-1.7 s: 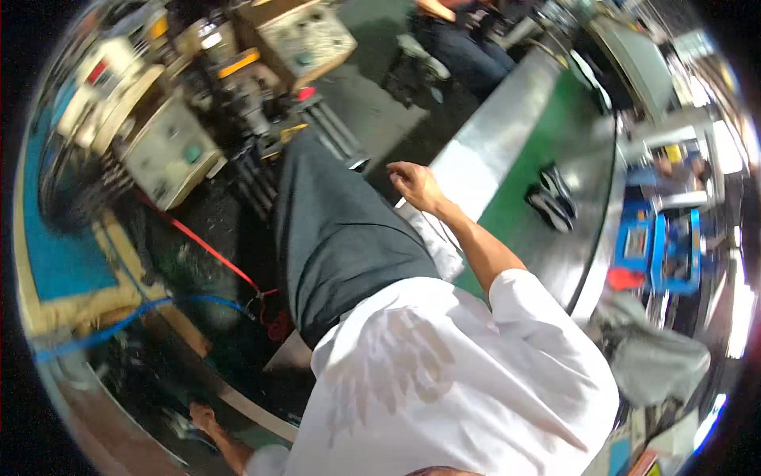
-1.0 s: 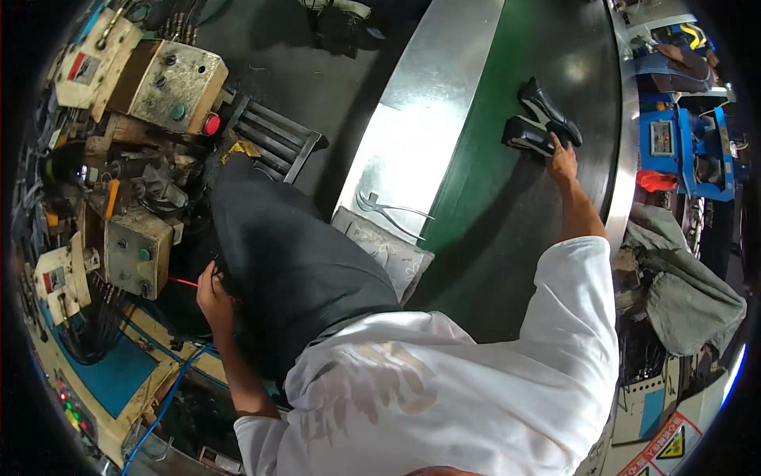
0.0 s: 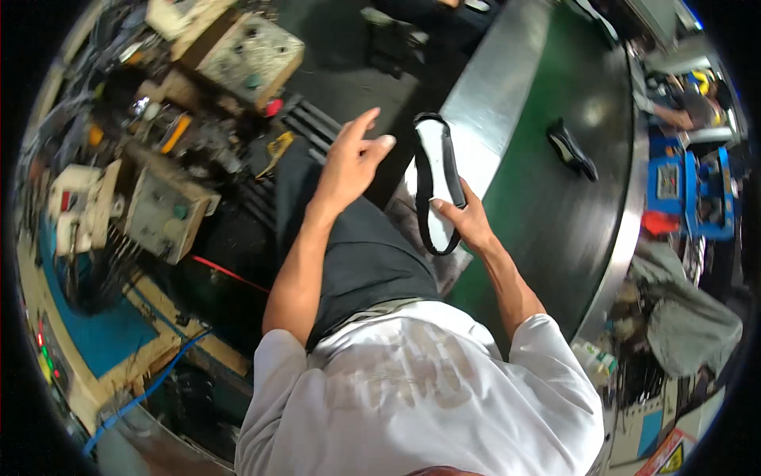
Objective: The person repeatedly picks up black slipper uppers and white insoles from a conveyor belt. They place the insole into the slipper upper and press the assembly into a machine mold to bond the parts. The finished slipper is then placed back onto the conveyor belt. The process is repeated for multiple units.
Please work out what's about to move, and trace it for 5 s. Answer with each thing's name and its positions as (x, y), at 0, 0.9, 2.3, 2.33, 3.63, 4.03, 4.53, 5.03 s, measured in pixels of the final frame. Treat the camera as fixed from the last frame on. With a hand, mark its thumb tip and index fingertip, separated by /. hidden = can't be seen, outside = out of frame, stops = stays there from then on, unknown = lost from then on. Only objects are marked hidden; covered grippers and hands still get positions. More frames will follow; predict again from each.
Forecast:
black slipper with white insole: (438, 182) (274, 243) (267, 214) (262, 213) (128, 111) (124, 105) (105, 94) (102, 87)
left hand: (383, 137)/(379, 117) (323, 251)/(302, 203) (254, 174)/(261, 170) (246, 178)/(254, 172) (108, 249)/(95, 246) (106, 254)/(97, 250) (103, 260)/(100, 255) (106, 253)/(102, 252)
right hand: (435, 205)/(446, 182) (319, 232)/(319, 171) (341, 252)/(305, 230) (338, 250)/(301, 228) (174, 156)/(143, 130) (165, 150)/(136, 127) (130, 120)/(109, 110) (124, 121)/(103, 101)

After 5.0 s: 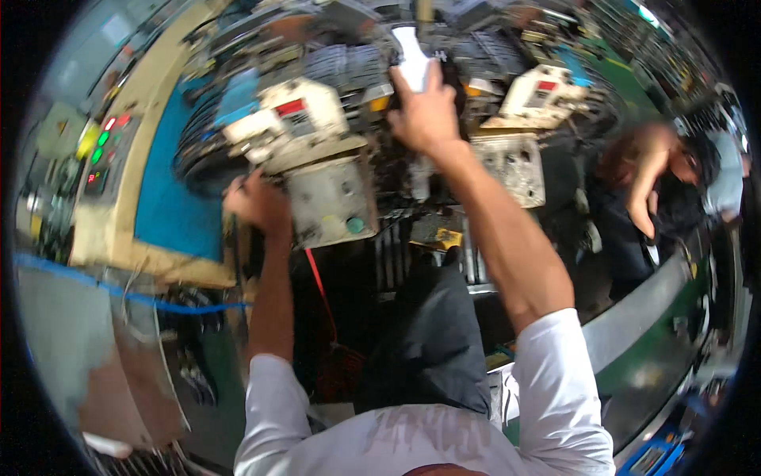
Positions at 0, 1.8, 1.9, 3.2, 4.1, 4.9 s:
black slipper with white insole: (413, 62) (429, 98) (429, 98) (429, 98) (429, 98) (439, 174)
left hand: (258, 178)/(256, 172) (257, 178)/(256, 168) (257, 179)/(255, 168) (258, 180)/(256, 168) (317, 192)/(316, 173) (409, 164)/(411, 140)
right hand: (398, 117)/(399, 73) (434, 285)/(443, 267) (433, 284)/(443, 266) (437, 284)/(446, 266) (436, 289)/(445, 269) (442, 289)/(450, 271)

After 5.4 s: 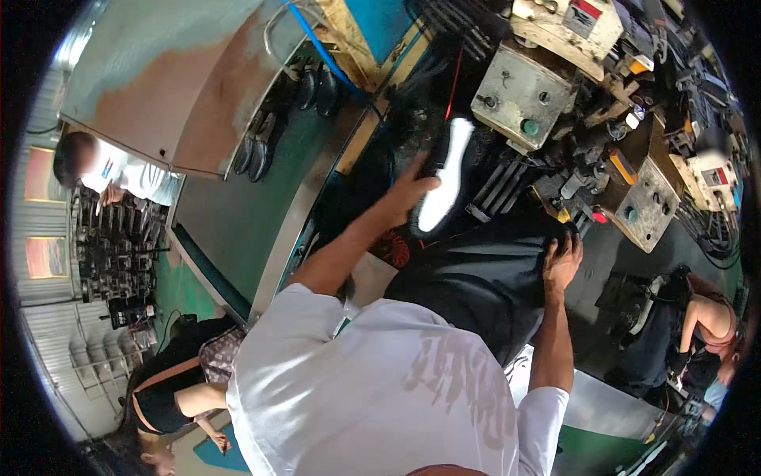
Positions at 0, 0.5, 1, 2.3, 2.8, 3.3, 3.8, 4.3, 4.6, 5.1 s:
black slipper with white insole: (442, 178) (284, 142) hidden hidden hidden (265, 148) stops
black slipper with white insole: hidden hidden hidden (490, 448) (559, 404) (558, 330) (556, 336) (566, 331) (566, 316) (552, 290)
left hand: (438, 183)/(426, 157) (291, 179)/(293, 148) (275, 147)/(280, 126) (538, 251)/(552, 251) (598, 335)/(594, 342) (575, 268)/(587, 255) (519, 344)/(572, 322) (538, 333)/(582, 314) (585, 290)/(595, 258) (568, 250)/(571, 234)
right hand: (556, 241)/(569, 231) (558, 244)/(571, 232) (572, 297)/(578, 290) (465, 430)/(467, 447) (515, 392)/(540, 401) (518, 318)/(554, 310) (503, 308)/(554, 308) (517, 310)/(571, 309) (540, 317)/(561, 294) (500, 324)/(526, 302)

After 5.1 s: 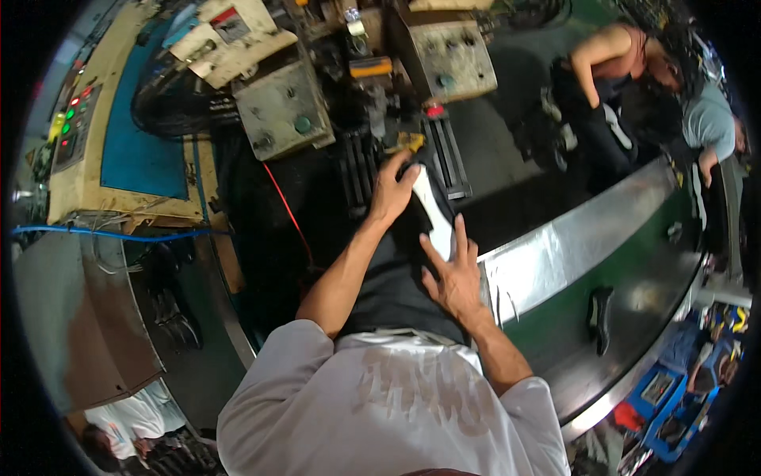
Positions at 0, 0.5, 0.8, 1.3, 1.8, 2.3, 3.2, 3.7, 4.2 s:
black slipper with white insole: (429, 209) (427, 206) (441, 118) (365, 14) (359, 19) outside outside stops
black slipper with white insole: (602, 318) (602, 318) (602, 318) (602, 318) (602, 318) (602, 318) (602, 318) (602, 318) (589, 326)
left hand: (416, 167)/(408, 154) (406, 162)/(407, 159) (226, 94)/(221, 81) (207, 90)/(205, 76) (206, 88)/(205, 75) (201, 96)/(202, 82) (199, 97)/(199, 82) (197, 84)/(195, 79) (218, 113)/(218, 93)
right hand: (430, 274)/(424, 240) (430, 268)/(422, 236) (442, 198)/(436, 152) (365, 61)/(358, 25) (354, 76)/(351, 32) (336, 27)/outside (327, 18)/outside (526, 341)/(539, 336) (576, 345)/(597, 341)

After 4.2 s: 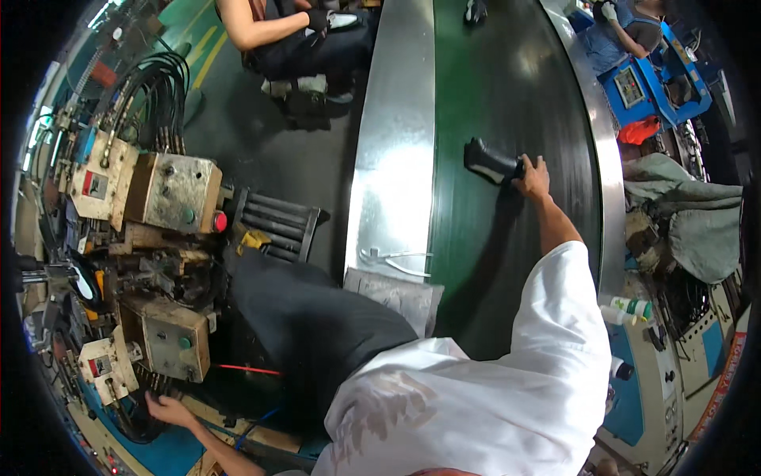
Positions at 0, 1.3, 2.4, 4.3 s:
black slipper with white insole: (83, 282) hidden hidden (196, 392)
black slipper with white insole: (496, 164) (254, 336) (219, 337) (111, 283)
left hand: (157, 398)/(144, 391) (206, 319)/(202, 299) (194, 353)/(190, 305) (207, 404)/(201, 381)
right hand: (515, 179)/(525, 153) (294, 343)/(285, 296) (278, 344)/(241, 293) (144, 295)/(120, 287)

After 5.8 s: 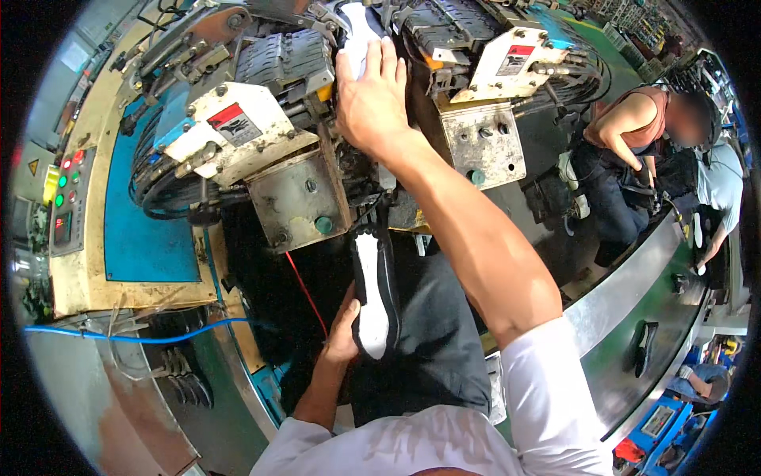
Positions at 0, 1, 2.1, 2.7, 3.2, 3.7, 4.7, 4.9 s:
black slipper with white insole: (375, 294) (200, 357) hidden hidden hidden hidden hidden hidden
black slipper with white insole: (359, 38) (372, 61) (372, 61) (372, 61) (372, 61) (372, 61) (389, 128) (397, 140)
left hand: (355, 304)/(365, 281) (227, 382)/(207, 359) (211, 228)/(193, 209) (217, 189)/(209, 177) (210, 176)/(203, 167) (216, 176)/(207, 162) (365, 110)/(379, 109) (378, 120)/(381, 112)
right hand: (350, 87)/(348, 49) (470, 272)/(472, 256) (426, 300)/(443, 267) (430, 298)/(446, 267) (428, 297)/(443, 268) (428, 299)/(443, 271) (432, 297)/(449, 269) (431, 295)/(448, 266)

